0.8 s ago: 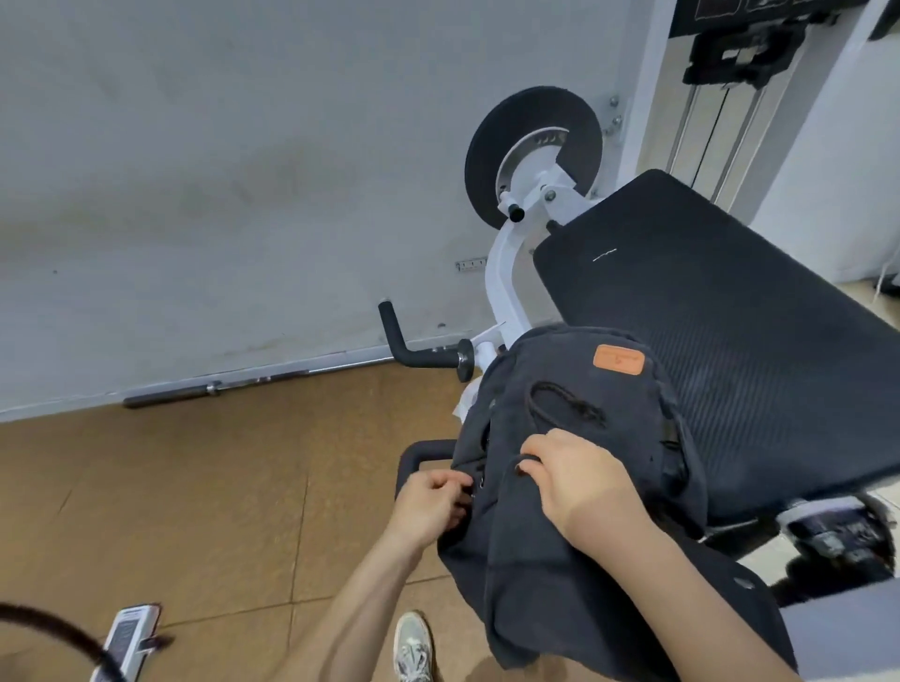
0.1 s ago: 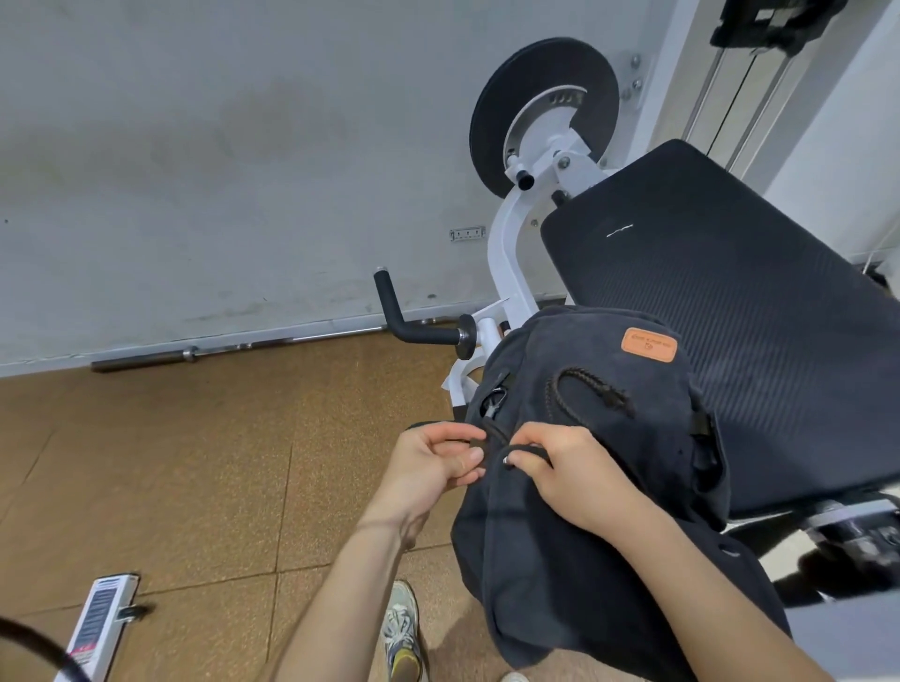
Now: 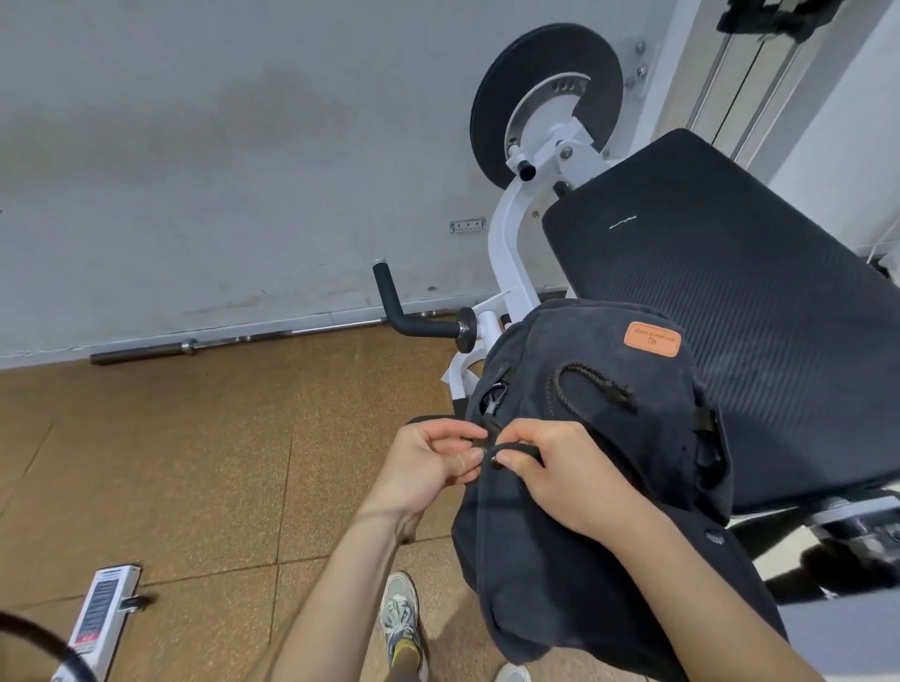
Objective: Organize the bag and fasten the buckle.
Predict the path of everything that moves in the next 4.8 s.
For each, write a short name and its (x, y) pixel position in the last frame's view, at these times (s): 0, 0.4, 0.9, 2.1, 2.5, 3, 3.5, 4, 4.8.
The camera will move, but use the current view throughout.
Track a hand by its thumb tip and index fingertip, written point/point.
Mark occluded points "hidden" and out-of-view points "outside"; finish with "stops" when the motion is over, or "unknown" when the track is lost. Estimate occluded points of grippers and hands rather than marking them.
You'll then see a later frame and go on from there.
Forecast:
black canvas backpack with tan patch: (602, 475) (598, 473) (599, 469) (596, 478) (629, 480) (642, 474) (639, 477) (642, 483) (636, 478)
left hand: (478, 458)/(486, 437) (464, 465)/(487, 440) (489, 456)/(489, 444) (694, 539)/(674, 494) (659, 564)/(680, 548) (691, 516)/(715, 522) (690, 500)/(699, 494) (681, 497)/(715, 478) (687, 511)/(688, 462)
right hand: (496, 449)/(491, 454) (483, 439)/(478, 437) (505, 440)/(484, 435) (704, 554)/(700, 530) (718, 549)/(721, 553) (664, 507)/(678, 502) (689, 489)/(686, 481) (680, 505)/(729, 488) (682, 525)/(718, 551)

